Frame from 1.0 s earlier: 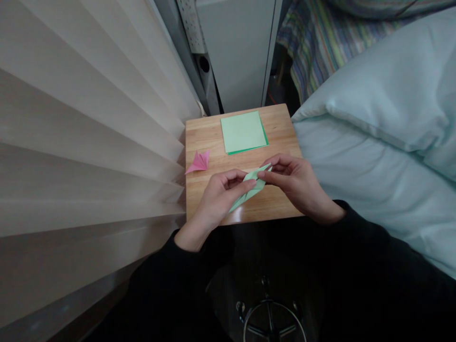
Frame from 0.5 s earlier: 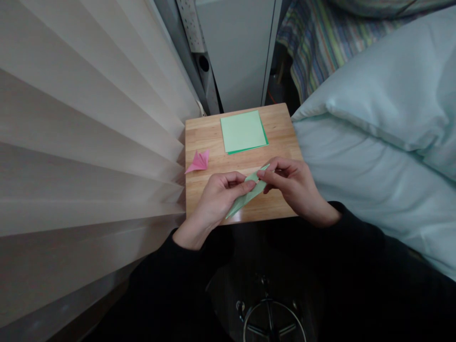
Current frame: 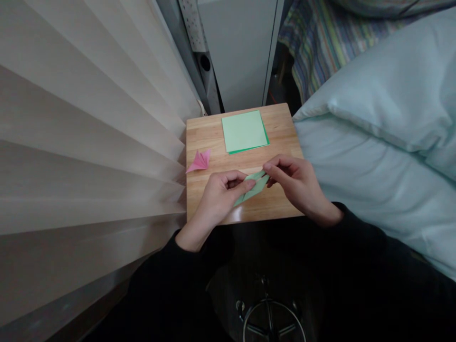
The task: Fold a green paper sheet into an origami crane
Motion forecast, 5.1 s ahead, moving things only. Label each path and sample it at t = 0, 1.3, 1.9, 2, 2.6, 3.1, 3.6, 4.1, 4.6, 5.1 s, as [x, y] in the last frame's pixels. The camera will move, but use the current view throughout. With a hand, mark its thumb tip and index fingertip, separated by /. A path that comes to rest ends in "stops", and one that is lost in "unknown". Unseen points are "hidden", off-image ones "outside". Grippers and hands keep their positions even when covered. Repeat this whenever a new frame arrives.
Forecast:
light green folded origami paper: [255, 184] [255, 185] [250, 183] [248, 184] [253, 181] [253, 182] [248, 191] [248, 196] [251, 180] [249, 178]
left hand: [259, 183]/[255, 186] [259, 182]/[253, 189] [240, 166]/[253, 187] [245, 174]/[252, 187] [255, 186]/[255, 182] [254, 189]/[254, 186] [252, 198]/[253, 196] [256, 203]/[256, 195] [260, 193]/[255, 184] [235, 169]/[239, 156]
right hand: [261, 163]/[265, 176] [251, 184]/[259, 176] [259, 175]/[261, 175] [259, 177]/[260, 179] [255, 179]/[260, 176] [256, 185]/[257, 176] [257, 201]/[254, 201] [254, 196]/[258, 197] [250, 185]/[262, 172] [258, 177]/[270, 170]

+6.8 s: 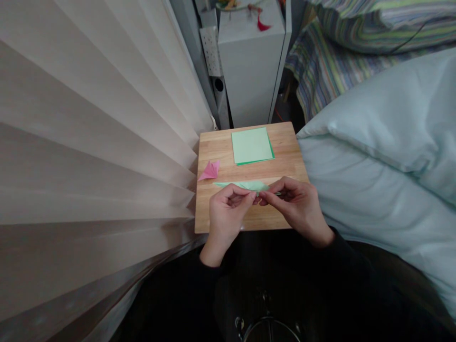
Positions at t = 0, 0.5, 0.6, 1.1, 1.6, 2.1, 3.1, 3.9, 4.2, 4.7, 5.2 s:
light green folded origami paper: [251, 186] [251, 186] [251, 187] [253, 185] [261, 199] [261, 202] [259, 210] [270, 215] [271, 214] [269, 212] [266, 212]
left hand: [261, 192]/[251, 197] [262, 193]/[251, 198] [261, 193]/[251, 198] [258, 189]/[244, 196] [255, 191]/[254, 181] [271, 197]/[265, 193] [256, 187]/[256, 195] [258, 201]/[251, 198] [258, 197]/[255, 192] [263, 197]/[255, 197] [260, 191]/[252, 191]
right hand: [257, 197]/[266, 199] [258, 197]/[268, 199] [258, 196]/[268, 199] [256, 191]/[272, 181] [266, 201]/[269, 185] [260, 195]/[273, 186] [252, 199]/[264, 194] [255, 209]/[261, 208] [255, 205]/[261, 206] [254, 202]/[261, 203] [253, 202]/[259, 202]

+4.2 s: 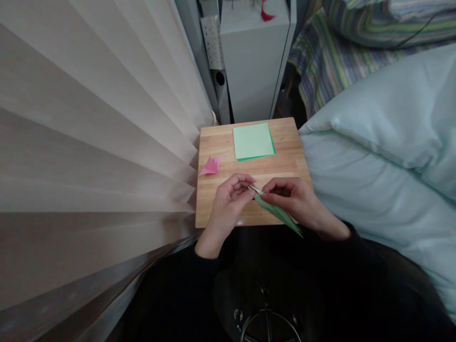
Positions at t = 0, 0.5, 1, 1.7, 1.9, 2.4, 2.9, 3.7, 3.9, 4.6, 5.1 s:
light green folded origami paper: [272, 208] [271, 206] [267, 206] [264, 206] [264, 203] [256, 211] [251, 217] [254, 194] [253, 196] stops
left hand: [259, 192]/[256, 186] [264, 192]/[256, 191] [262, 186]/[254, 186] [247, 176]/[243, 181] [253, 180]/[252, 183] [264, 192]/[261, 194] [259, 196]/[260, 199] [264, 195]/[260, 192] [265, 196]/[262, 190] [266, 198]/[259, 191] [267, 197]/[257, 189]
right hand: [257, 199]/[262, 200] [255, 196]/[263, 197] [254, 196]/[261, 196] [254, 196]/[259, 201] [255, 191]/[260, 194] [259, 190]/[262, 191] [257, 192]/[260, 195] [263, 186]/[268, 189] [260, 192]/[266, 192] [269, 177]/[269, 191] [259, 186]/[262, 193]

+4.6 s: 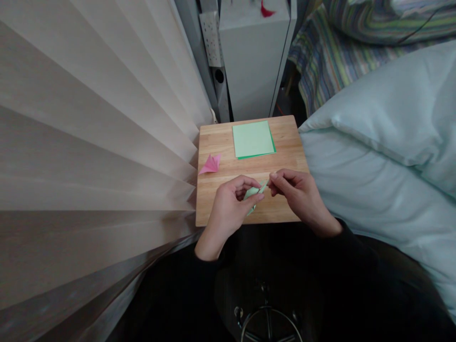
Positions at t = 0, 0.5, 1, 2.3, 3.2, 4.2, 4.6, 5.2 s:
light green folded origami paper: [252, 196] [252, 197] [258, 193] [264, 180] [259, 185] [257, 185] [258, 185] [263, 197]
left hand: [266, 196]/[260, 189] [267, 195]/[257, 187] [253, 177]/[246, 182] [255, 165]/[250, 167] [254, 174]/[247, 179] [234, 163]/[231, 166] [255, 174]/[249, 177] [261, 176]/[253, 178]
right hand: [269, 175]/[269, 189] [259, 184]/[263, 191] [255, 189]/[257, 196] [268, 176]/[269, 183] [262, 183]/[262, 188] [262, 184]/[263, 189] [261, 184]/[262, 187] [259, 185]/[260, 190]

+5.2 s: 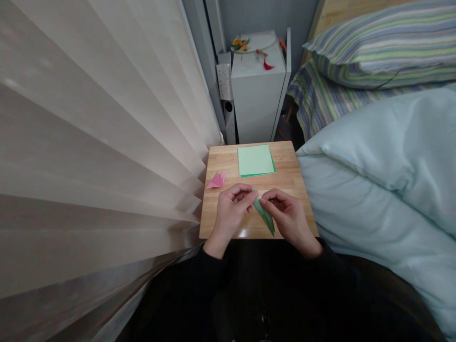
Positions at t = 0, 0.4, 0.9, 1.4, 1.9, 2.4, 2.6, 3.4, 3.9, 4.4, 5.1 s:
light green folded origami paper: [263, 211] [262, 210] [257, 203] [261, 209] [263, 188] [259, 195] [261, 198] [261, 194] [261, 197] [262, 199] [265, 199]
left hand: [262, 193]/[255, 194] [255, 190]/[250, 192] [241, 181]/[239, 186] [260, 204]/[264, 207] [262, 193]/[258, 193] [262, 194]/[252, 191] [264, 197]/[253, 196] [258, 199]/[260, 196] [263, 203]/[257, 201] [266, 205]/[256, 205] [269, 200]/[253, 199]
right hand: [259, 200]/[260, 205] [259, 200]/[260, 204] [260, 199]/[263, 206] [268, 200]/[272, 207] [263, 195]/[265, 196] [262, 200]/[263, 192] [261, 204]/[260, 201] [266, 201]/[266, 196] [263, 206]/[263, 206] [265, 204]/[266, 209] [266, 204]/[271, 210]

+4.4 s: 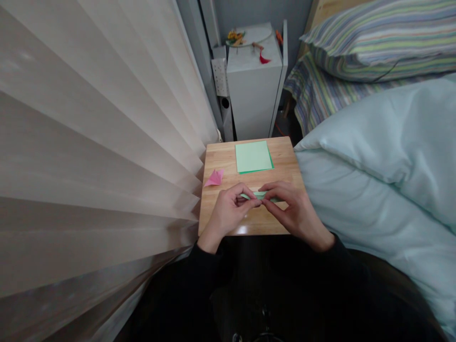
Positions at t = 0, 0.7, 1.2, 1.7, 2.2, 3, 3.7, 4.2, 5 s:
light green folded origami paper: [259, 196] [262, 195] [266, 203] [256, 201] [256, 208] stops
left hand: [264, 202]/[253, 202] [266, 196]/[251, 196] [266, 193]/[252, 183] [262, 189]/[260, 192] [265, 198]/[265, 198] [269, 198]/[268, 202] [269, 196]/[266, 200] [267, 195]/[265, 202] [264, 197]/[261, 204]
right hand: [262, 200]/[264, 205] [263, 200]/[269, 206] [262, 196]/[268, 197] [259, 197]/[259, 198] [264, 196]/[263, 191] [266, 191]/[273, 187] [263, 193]/[271, 184] [266, 188]/[269, 188] [262, 194]/[266, 197]

